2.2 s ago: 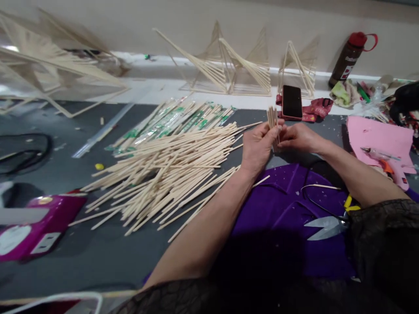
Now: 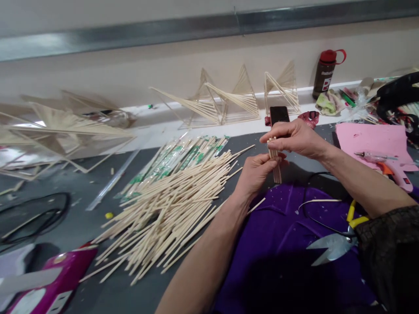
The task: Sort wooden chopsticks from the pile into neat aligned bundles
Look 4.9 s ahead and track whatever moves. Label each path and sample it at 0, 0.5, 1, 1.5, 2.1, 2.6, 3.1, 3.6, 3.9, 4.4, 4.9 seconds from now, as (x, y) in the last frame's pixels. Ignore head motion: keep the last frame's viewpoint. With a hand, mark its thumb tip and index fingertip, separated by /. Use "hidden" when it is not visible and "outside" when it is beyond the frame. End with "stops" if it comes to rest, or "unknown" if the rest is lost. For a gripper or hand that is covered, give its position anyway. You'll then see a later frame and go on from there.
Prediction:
aligned bundle of wooden chopsticks: (274, 160) (273, 160) (272, 158) (271, 157) (272, 155) (271, 159) (275, 168) (274, 204) (266, 248) (256, 277) (256, 280)
left hand: (285, 157)/(285, 160) (282, 157)/(284, 162) (281, 156)/(282, 162) (281, 157)/(283, 158) (278, 159)/(283, 157) (281, 164)/(282, 161) (283, 168)/(284, 165) (287, 197)/(288, 194) (278, 254)/(287, 239) (260, 291)/(277, 267) (253, 298)/(278, 273)
right hand: (267, 146)/(260, 145) (266, 147)/(262, 147) (265, 147)/(262, 151) (264, 146)/(267, 152) (265, 142)/(265, 146) (265, 145)/(265, 148) (267, 139)/(264, 137) (259, 168)/(259, 164) (250, 195)/(257, 197) (246, 207)/(248, 207) (205, 211)/(208, 210)

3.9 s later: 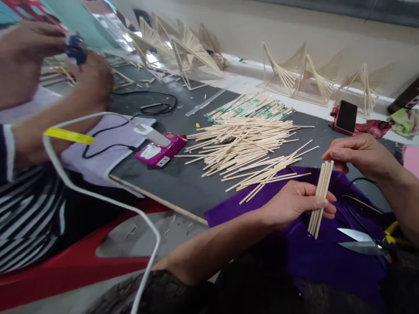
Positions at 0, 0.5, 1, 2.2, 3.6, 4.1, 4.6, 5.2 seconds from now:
aligned bundle of wooden chopsticks: (321, 199) (302, 214) (302, 216) (303, 217) (303, 218) (300, 216) (300, 217) (297, 214)
left hand: (337, 205)/(335, 204) (313, 220)/(319, 218) (307, 222)/(320, 222) (306, 227)/(320, 227) (306, 227)/(322, 225) (306, 226)/(318, 225) (307, 224)/(318, 225) (304, 221)/(315, 222)
right hand: (329, 153)/(325, 160) (291, 169)/(290, 171) (262, 155)/(261, 156) (270, 155)/(272, 153) (273, 135)/(277, 137) (278, 151)/(281, 155) unknown

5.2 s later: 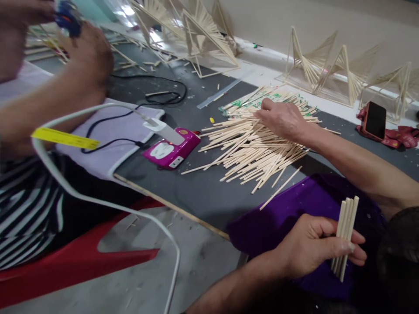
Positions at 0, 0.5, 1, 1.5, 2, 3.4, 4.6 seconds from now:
aligned bundle of wooden chopsticks: (344, 237) (313, 193) (314, 143) (320, 139) (325, 139) (326, 135) (341, 164)
single wooden chopstick: hidden (282, 110) (320, 135) (323, 139) (325, 140) hidden hidden
left hand: (363, 252)/(365, 248) (324, 193)/(324, 188) (321, 139)/(321, 137) (333, 140)/(326, 137) (342, 144)/(329, 140) (338, 146)/(332, 141) (358, 167)/(356, 164)
right hand: (268, 117)/(263, 119) (303, 131)/(304, 135) (336, 162)/(338, 164) (333, 165)/(333, 168) (332, 166)/(332, 165) outside (327, 140)/(328, 146)

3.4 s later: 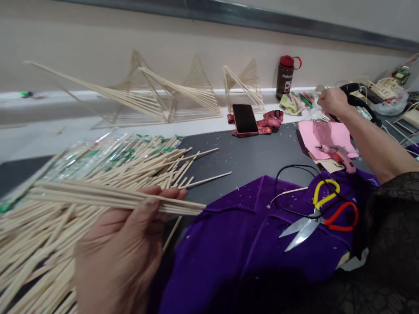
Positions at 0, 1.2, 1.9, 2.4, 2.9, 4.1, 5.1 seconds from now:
aligned bundle of wooden chopsticks: (124, 199) (164, 220) (177, 219) (185, 219) (183, 219) (188, 223) (263, 227)
single wooden chopstick: hidden hidden hidden hidden hidden (68, 187) (201, 189)
left hand: (167, 191)/(155, 192) (172, 216)/(185, 204) (179, 222)/(201, 206) (189, 221)/(207, 208) (185, 223)/(205, 208) (194, 224)/(209, 211) (259, 254)/(272, 237)
right hand: (315, 99)/(318, 106) (186, 175)/(197, 177) (121, 196)/(128, 197) (111, 221)/(137, 207) (102, 193)/(118, 189) (57, 197)/(82, 196) (217, 183)/(219, 181)

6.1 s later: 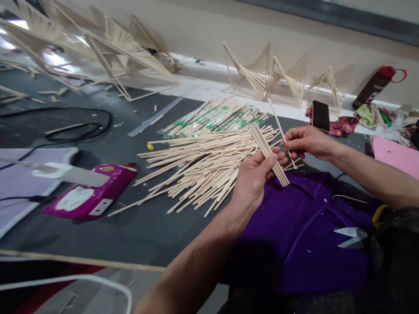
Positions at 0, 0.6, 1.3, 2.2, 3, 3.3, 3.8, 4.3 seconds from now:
aligned bundle of wooden chopsticks: (270, 155) (270, 157) (251, 147) (290, 178) (297, 211) (300, 211) (306, 200) (304, 203)
single wooden chopstick: (283, 135) (276, 154) (257, 147) hidden hidden hidden hidden hidden
left hand: (282, 154)/(279, 151) (283, 156)/(277, 154) (260, 142)/(257, 143) (299, 187)/(302, 184) (305, 228)/(318, 226) (307, 228)/(322, 227) (309, 218)/(322, 217) (311, 220)/(324, 219)
right hand: (280, 147)/(283, 147) (277, 163)/(282, 170) (282, 170)/(282, 177) (298, 164)/(300, 166) (227, 145)/(229, 141) (232, 160)/(225, 154) (229, 138)/(233, 140) (206, 146)/(216, 148)

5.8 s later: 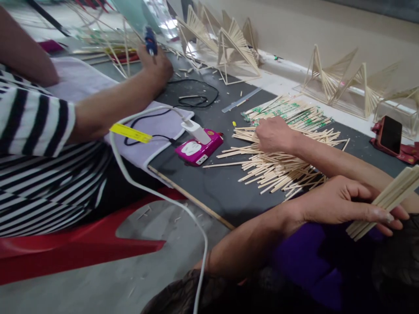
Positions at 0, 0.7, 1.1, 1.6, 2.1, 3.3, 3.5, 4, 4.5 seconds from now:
aligned bundle of wooden chopsticks: (385, 203) (391, 205) (386, 209) (382, 206) (382, 212) (371, 213) (367, 212) (338, 171) (337, 168)
loose handful of wooden chopsticks: (268, 138) (278, 50) (316, 92) (337, 67) (405, 30) hidden hidden hidden hidden
single wooden chopstick: hidden hidden hidden hidden hidden hidden hidden (331, 130) (350, 154)
left hand: (393, 223)/(415, 226) (400, 229)/(413, 228) (406, 229)/(400, 225) (402, 223)/(397, 221) (403, 229)/(396, 226) (386, 225)/(386, 225) (383, 223)/(380, 222) (348, 170)/(347, 170) (345, 166)/(346, 164)
right hand: (260, 141)/(261, 138) (272, 71)/(273, 78) (309, 71)/(308, 76) (364, 23)/(344, 37) (389, 19)/(362, 48) (321, 127)/(314, 129) (317, 133)/(311, 134) (334, 116)/(335, 121) (350, 154)/(346, 156)

